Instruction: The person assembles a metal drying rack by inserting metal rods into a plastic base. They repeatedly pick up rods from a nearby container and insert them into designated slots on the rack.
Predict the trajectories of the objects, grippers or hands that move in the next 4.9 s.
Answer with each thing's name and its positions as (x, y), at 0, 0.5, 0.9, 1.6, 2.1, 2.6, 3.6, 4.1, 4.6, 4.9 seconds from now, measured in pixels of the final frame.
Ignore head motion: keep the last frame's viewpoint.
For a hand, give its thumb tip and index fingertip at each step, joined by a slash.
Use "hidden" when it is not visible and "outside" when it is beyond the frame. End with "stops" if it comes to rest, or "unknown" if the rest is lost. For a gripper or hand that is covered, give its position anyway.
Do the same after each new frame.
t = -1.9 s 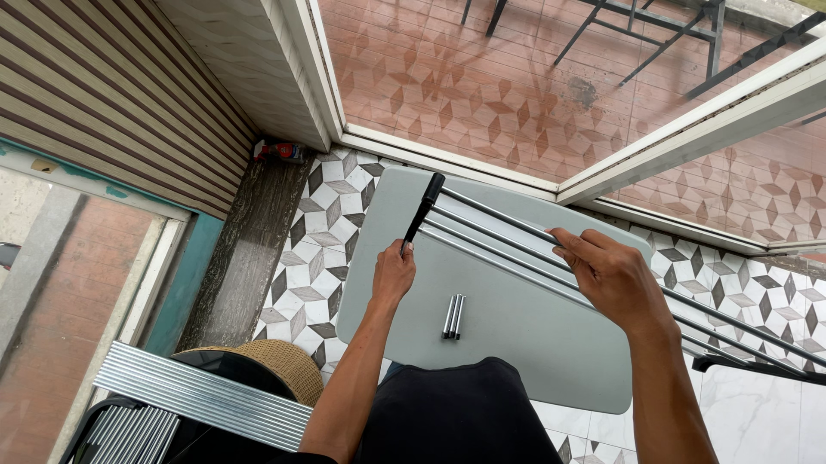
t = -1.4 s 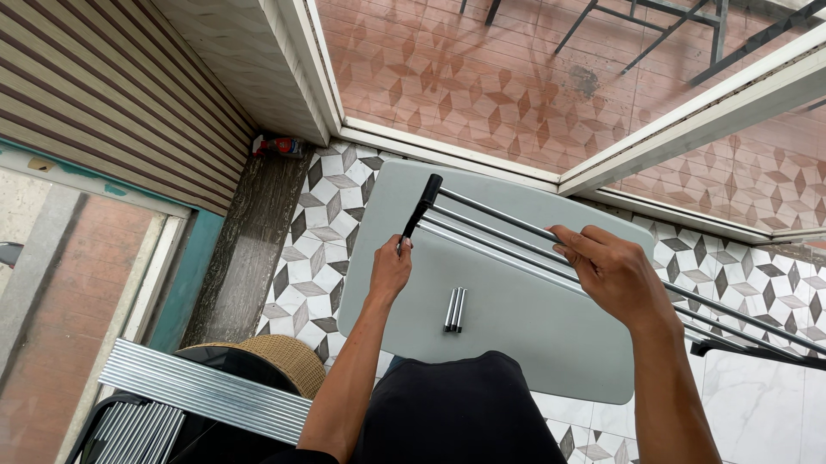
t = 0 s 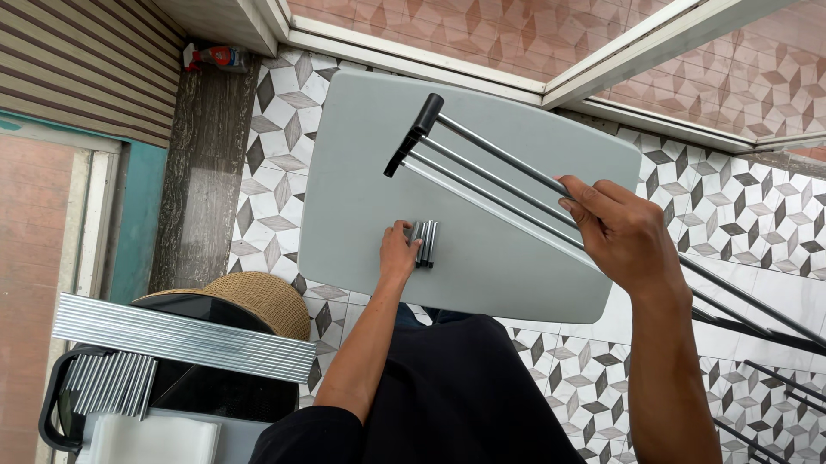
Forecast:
rack shelf of metal rods with plastic sheet: (561, 223) (543, 235) (498, 247) (495, 257) (493, 231) (485, 227) (504, 247) stops
black plastic side bracket: (761, 334) (758, 329) (649, 334) (667, 348) (642, 283) (628, 269) (647, 307) stops
bunch of short metal tubes: (427, 244) (427, 244) (427, 244) (427, 244) (427, 244) (427, 244) (467, 329) (461, 371) outside outside
single short metal tube: (413, 240) hidden hidden (431, 275) (431, 275) (431, 275) (435, 302) hidden hidden hidden
left hand: (418, 242)/(408, 228) (426, 240)/(410, 199) (389, 264)/(376, 224) (348, 262)/(342, 214) (379, 247)/(375, 213) (409, 282)/(397, 258) (447, 322)/(419, 305) (450, 337)/(437, 332) outside outside
right hand: (563, 200)/(560, 178) (493, 237)/(488, 214) (443, 305)/(439, 292) (652, 357)/(682, 354) (626, 323)/(634, 310) (616, 318)/(622, 306) (609, 382)/(604, 369) (607, 379)/(596, 369) outside outside

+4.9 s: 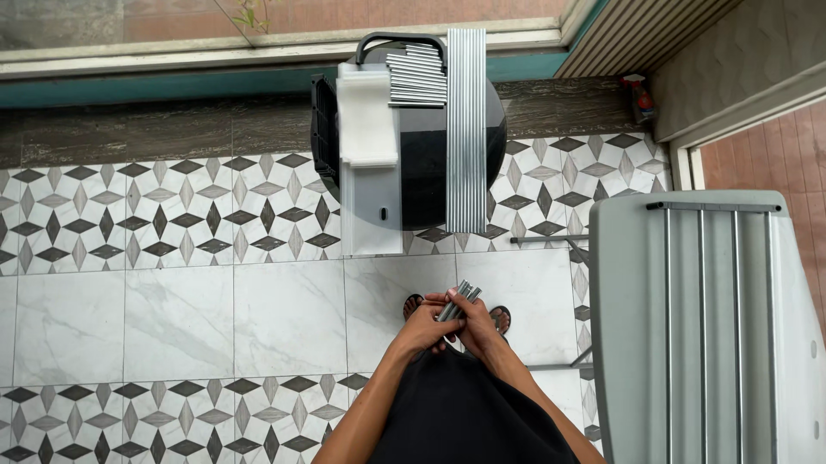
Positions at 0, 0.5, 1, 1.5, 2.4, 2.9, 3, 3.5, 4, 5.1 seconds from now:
rack shelf of metal rods with plastic sheet: (723, 335) (723, 335) (723, 335) (723, 335) (723, 335) (723, 335) (723, 335) (723, 335) (723, 335) (672, 285)
black plastic side bracket: outside outside outside outside outside outside outside outside outside (640, 438)
bunch of short metal tubes: (458, 302) (410, 204) (377, 138) (412, 110) (412, 110) (412, 110) (412, 110) (412, 110) hidden hidden
left hand: (464, 321)/(457, 327) (349, 308)/(358, 308) (329, 329)/(336, 328) (321, 320)/(330, 319) (293, 270)/(303, 272) (350, 252)/(357, 258) (368, 260)/(375, 266) (432, 337)/(435, 343) (572, 397)/(583, 401) outside
right hand: (455, 291)/(439, 301) (428, 204)/(424, 203) (397, 159)/(394, 156) (402, 150)/(403, 148) (437, 278)/(437, 274) (438, 380)/(436, 370) (441, 394)/(440, 383) outside (479, 454)/(480, 442) outside

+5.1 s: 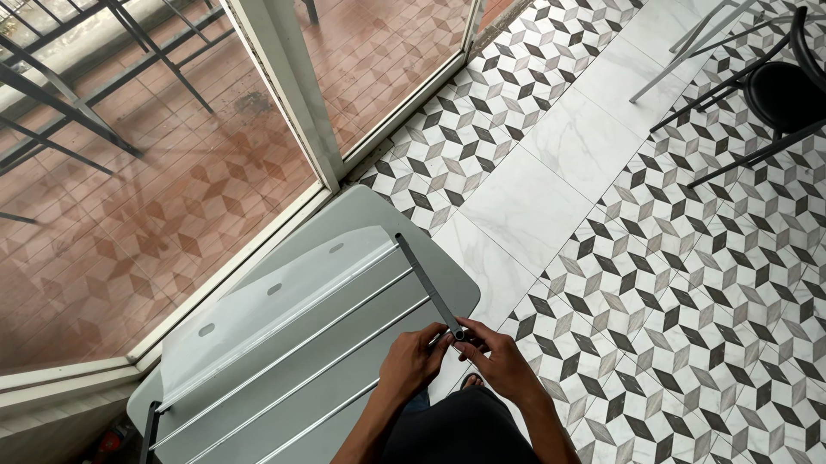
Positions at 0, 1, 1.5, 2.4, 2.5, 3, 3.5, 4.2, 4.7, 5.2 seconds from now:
rack shelf of metal rods with plastic sheet: (297, 354) (293, 364) (293, 372) (299, 382) (300, 380) (299, 385) (305, 387) (315, 389) stops
black plastic side bracket: (430, 286) (419, 293) (423, 295) (423, 300) (424, 300) (425, 302) (429, 304) (439, 307) stops
left hand: (450, 337)/(449, 331) (435, 355)/(434, 347) (435, 350)/(436, 346) (425, 327)/(423, 318) (424, 324)/(423, 316) (426, 324)/(424, 322) (435, 334)/(434, 327) (411, 297)/(403, 285) (421, 299)/(419, 292) (425, 300)/(422, 295)
right hand: (457, 346)/(454, 320) (446, 360)/(444, 339) (451, 352)/(444, 339) (448, 343)/(442, 324) (448, 341)/(440, 323) (450, 339)/(440, 325) (447, 335)/(443, 346) (457, 333)/(448, 347) stops

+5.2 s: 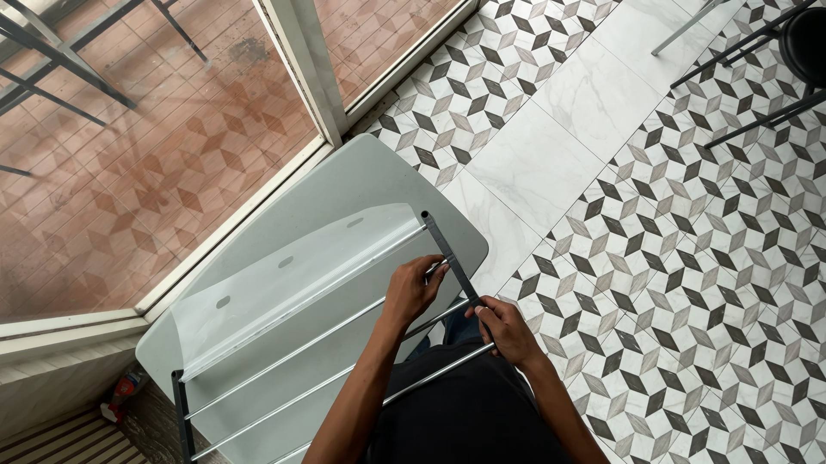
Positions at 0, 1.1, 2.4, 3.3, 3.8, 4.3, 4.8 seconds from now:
left hand: (447, 265)/(443, 260) (412, 235)/(403, 220) (424, 227)/(416, 227) (417, 215)/(408, 226) (403, 235)/(402, 222) (442, 271)/(441, 261) (440, 267)/(434, 264)
right hand: (480, 306)/(470, 317) (454, 276)/(448, 278) (456, 278)/(449, 277) (453, 277)/(445, 277) (455, 275)/(446, 276) (455, 276)/(448, 272) (450, 279)/(445, 278)

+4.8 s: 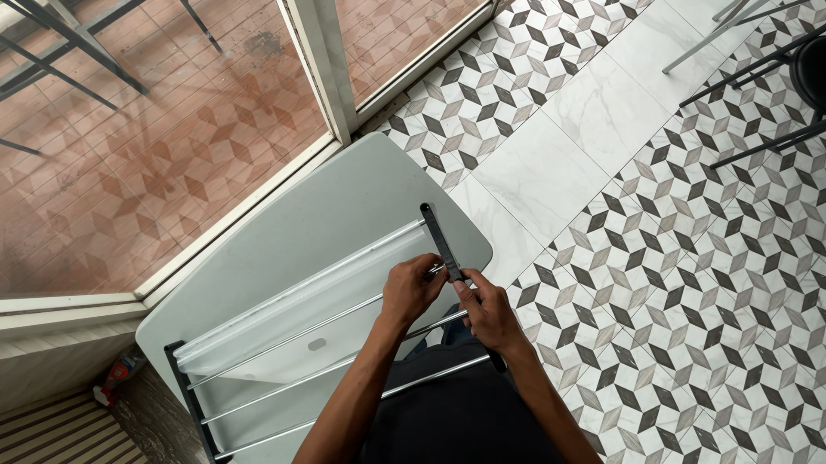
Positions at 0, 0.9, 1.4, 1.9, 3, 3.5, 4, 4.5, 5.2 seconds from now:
rack shelf of metal rods with plastic sheet: (325, 342) (325, 328) (323, 328) (321, 322) (314, 305) (300, 302) (305, 301) (306, 293) (306, 293)
black plastic side bracket: (460, 278) (460, 273) (462, 270) (464, 271) (462, 246) (512, 234) (520, 276) (445, 318) outside
left hand: (448, 269)/(443, 266) (463, 310)/(462, 298) (462, 305)/(460, 298) (453, 294)/(455, 280) (474, 322)/(474, 312) (460, 319)/(441, 322) (460, 303)/(462, 286) (436, 317)/(426, 297) outside
right hand: (458, 281)/(453, 279) (477, 289)/(461, 276) (475, 284)/(457, 278) (477, 288)/(462, 278) (471, 275)/(454, 277) (517, 262)/(495, 265) (525, 292)/(504, 296) (479, 314)/(460, 323) (433, 405)/(419, 406)

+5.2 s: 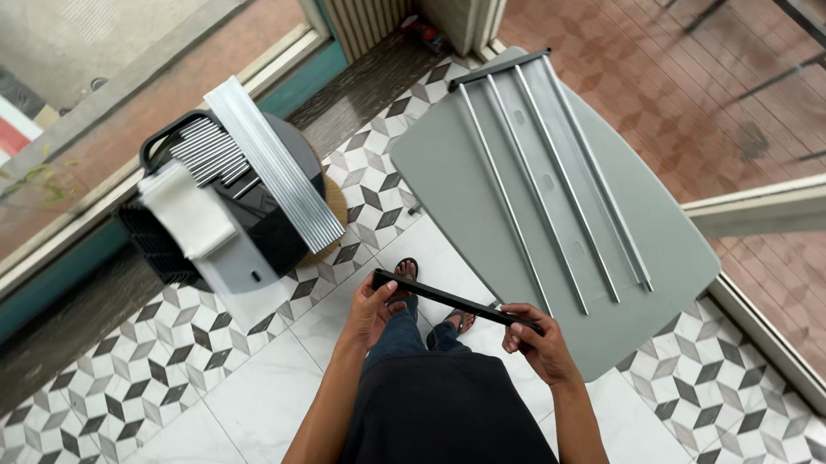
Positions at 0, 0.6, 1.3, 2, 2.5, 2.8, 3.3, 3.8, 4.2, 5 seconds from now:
black plastic side bracket: (456, 300) (92, 439) (53, 335) (56, 266) (61, 260) (65, 255) (59, 268) (59, 268) hidden hidden
left hand: (393, 284)/(392, 279) (284, 430)/(289, 424) (206, 409)/(223, 398) (202, 419)/(219, 411) (205, 413)/(221, 407) (206, 411)/(222, 404) (205, 410)/(220, 404) (199, 409)/(214, 401) (207, 420)/(225, 415) (289, 315)/(302, 318)
right hand: (514, 324)/(504, 310) (264, 415)/(263, 397) (205, 333)/(223, 307) (182, 286)/(186, 272) (182, 284)/(187, 272) (183, 281)/(187, 269) (189, 278)/(190, 269) (228, 313)/(232, 305) (288, 352)/(293, 347) (443, 311)/(446, 303)

